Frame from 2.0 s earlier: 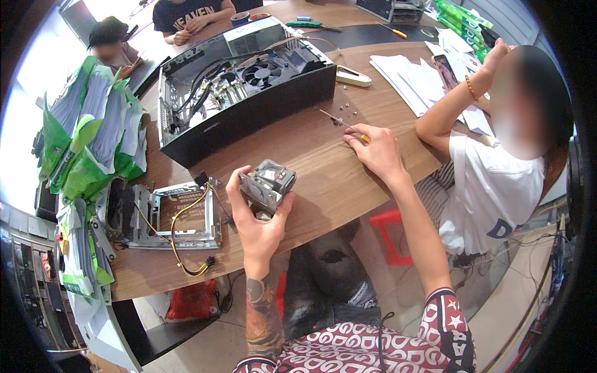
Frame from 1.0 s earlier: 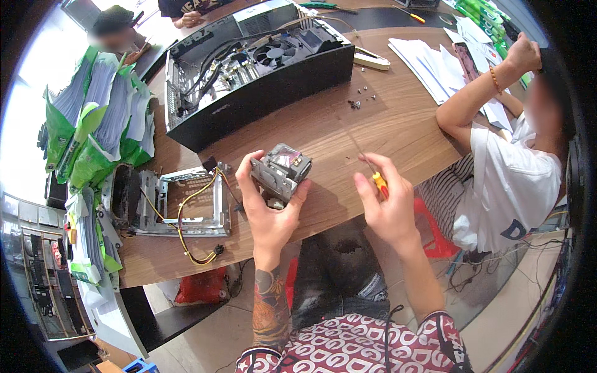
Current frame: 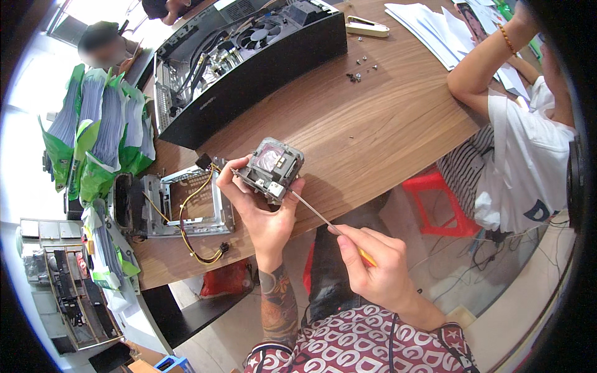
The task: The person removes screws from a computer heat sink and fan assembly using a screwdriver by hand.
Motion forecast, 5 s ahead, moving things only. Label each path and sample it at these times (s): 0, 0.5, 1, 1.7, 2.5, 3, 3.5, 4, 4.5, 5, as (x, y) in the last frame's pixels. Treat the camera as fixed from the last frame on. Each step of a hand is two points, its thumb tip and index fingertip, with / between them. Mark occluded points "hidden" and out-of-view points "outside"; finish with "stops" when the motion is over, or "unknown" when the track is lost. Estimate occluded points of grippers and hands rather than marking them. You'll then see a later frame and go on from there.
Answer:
yellow and red handled screwdriver: (334, 228) hidden hidden hidden (355, 223) (340, 229) (342, 228) (340, 227) (340, 225) (345, 219)
left hand: (303, 179)/(242, 158) (314, 170)/(253, 150) (315, 171)/(252, 151) (314, 168)/(250, 150) (303, 176)/(249, 154) (304, 179)/(245, 156) (306, 181)/(244, 157) (306, 181)/(244, 158) (305, 182)/(244, 157) (303, 179)/(248, 149)
right hand: (343, 239)/(336, 226) (471, 228)/(460, 233) (491, 191)/(482, 192) (487, 181)/(477, 178) (370, 235)/(361, 222) (350, 243)/(345, 227) (352, 241)/(344, 227) (350, 242)/(344, 226) (350, 242)/(346, 220) (352, 230)/(341, 227)

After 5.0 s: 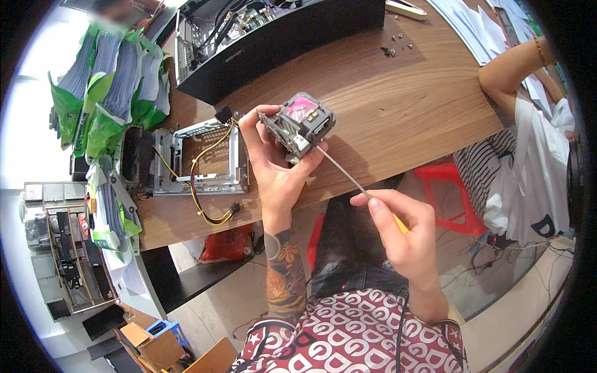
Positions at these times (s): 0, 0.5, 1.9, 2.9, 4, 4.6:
grey metal lamp module with pink glass: (299, 124) (304, 130) (310, 139) stops
yellow and red handled screwdriver: (365, 192) (363, 194) (372, 209) (376, 199) (372, 209) (374, 205)
left hand: (326, 145)/(272, 107) (322, 153)/(280, 112) (323, 160)/(286, 124) stops
right hand: (371, 205)/(359, 201) (366, 207)/(355, 202) (384, 216)/(351, 193) (377, 209)/(373, 212) (378, 222)/(360, 221) (377, 212)/(381, 188)

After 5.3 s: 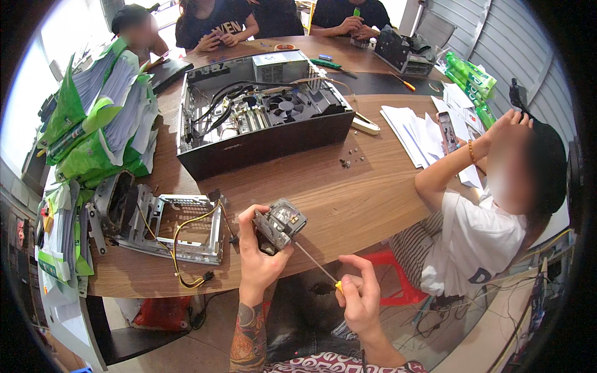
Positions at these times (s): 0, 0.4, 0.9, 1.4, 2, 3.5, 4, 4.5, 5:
yellow and red handled screwdriver: (328, 274) (334, 273) (334, 273) (342, 270) (339, 270) (339, 266) stops
right hand: (347, 278)/(339, 261) (333, 287)/(340, 261) (349, 274)/(349, 262) (342, 280)/(356, 265) (345, 279)/(351, 269) (347, 275)/(355, 259) (348, 280)/(361, 260) (345, 278)/(348, 261) (353, 274)/(352, 263)

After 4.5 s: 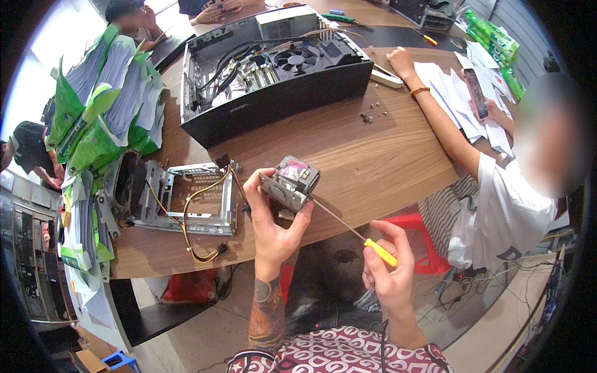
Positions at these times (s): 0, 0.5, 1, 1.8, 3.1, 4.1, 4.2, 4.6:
yellow and red handled screwdriver: (359, 235) (360, 234) (361, 236) (362, 233) (360, 238) (384, 236) (388, 221) (405, 236)
right hand: (368, 247)/(372, 228) (377, 244)/(376, 230) (373, 248)/(379, 233) (371, 248)/(384, 227) (365, 250)/(368, 242) (381, 241)/(384, 235) (390, 232)/(391, 227) (411, 235)/(406, 226)

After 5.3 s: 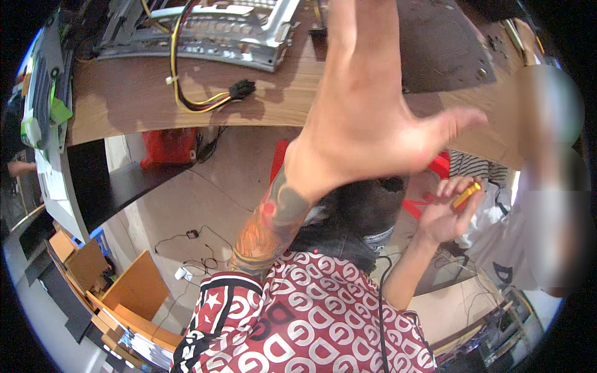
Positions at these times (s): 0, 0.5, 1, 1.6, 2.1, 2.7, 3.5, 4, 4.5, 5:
yellow and red handled screwdriver: (471, 190) (505, 204) hidden hidden hidden (481, 296) (495, 287) (492, 289) (481, 285) (477, 286)
left hand: (451, 111)/outside (256, 195)/(252, 171) (273, 168)/(270, 161) (282, 167)/(281, 160) (272, 157)/(273, 152) (331, 146)/(334, 135) (390, 140)/(388, 133) (403, 196)/(399, 165) (397, 171)/(388, 173) (389, 162)/(389, 164)
right hand: (481, 197)/(476, 177) (515, 205)/(510, 193) (524, 314)/(522, 311) (507, 341)/(506, 340) outside (480, 303)/(465, 304) (493, 294)/(479, 298) (487, 295)/(472, 300) (480, 291)/(468, 294) (476, 291)/(464, 292)

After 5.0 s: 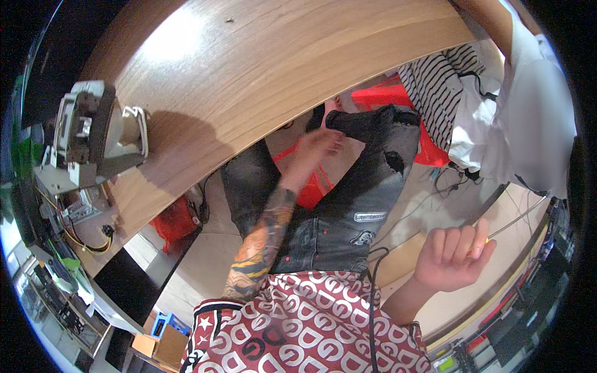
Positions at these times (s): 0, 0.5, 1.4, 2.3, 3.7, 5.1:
grey metal lamp module with pink glass: (91, 135) (91, 135) (91, 135) (91, 135) (140, 68) (154, 64)
yellow and red handled screwdriver: (494, 234) (475, 233) (380, 153) (443, 192) hidden hidden
left hand: (333, 137)/(339, 136) (232, 140)/(236, 130) (259, 142)/(256, 138) (137, 276)/(107, 261) (132, 92)/(79, 82) (142, 86)/(70, 54)
right hand: (496, 240)/(476, 253) (484, 237)/(458, 251) (376, 152)/(372, 159) (470, 198)/(427, 197) unknown

